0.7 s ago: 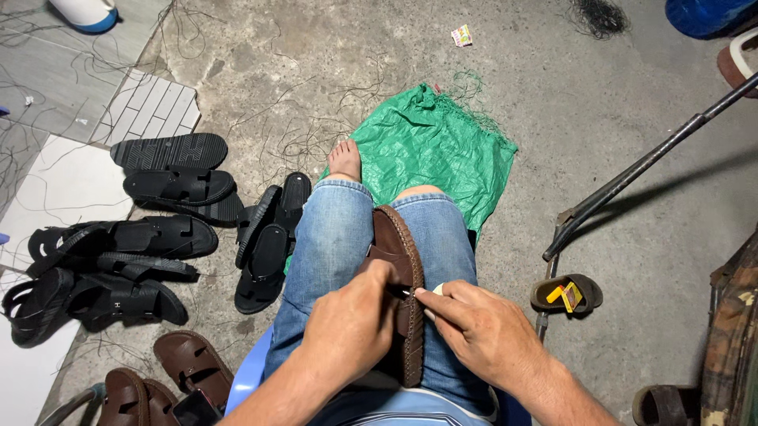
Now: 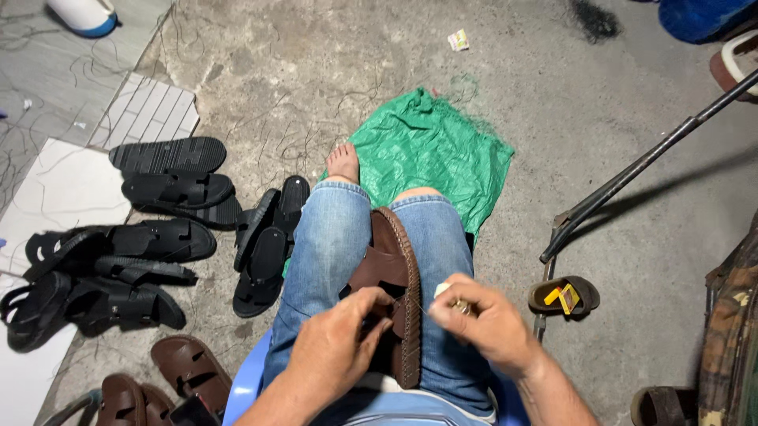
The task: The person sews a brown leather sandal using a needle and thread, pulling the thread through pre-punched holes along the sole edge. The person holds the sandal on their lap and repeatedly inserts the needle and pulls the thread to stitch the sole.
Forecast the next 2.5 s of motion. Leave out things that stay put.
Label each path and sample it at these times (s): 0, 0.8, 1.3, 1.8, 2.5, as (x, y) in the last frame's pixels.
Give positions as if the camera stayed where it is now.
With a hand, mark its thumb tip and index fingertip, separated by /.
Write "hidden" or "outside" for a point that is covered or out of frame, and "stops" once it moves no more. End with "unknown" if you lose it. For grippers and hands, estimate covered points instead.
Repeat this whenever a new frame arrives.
stitching awl needle: (457, 305) (537, 265) (453, 302) (462, 312) (432, 291)
thin brown sewing thread: (420, 308) (397, 300) (420, 296) (418, 307) hidden
left hand: (387, 325)/(387, 304) (365, 329)/(348, 342) (398, 340)/(390, 293) (396, 320)/(392, 290) (380, 309)/(371, 297)
right hand: (435, 313)/(433, 318) (526, 263)/(524, 236) (435, 300)/(422, 291) (433, 317)/(432, 317) (441, 311)/(416, 290)

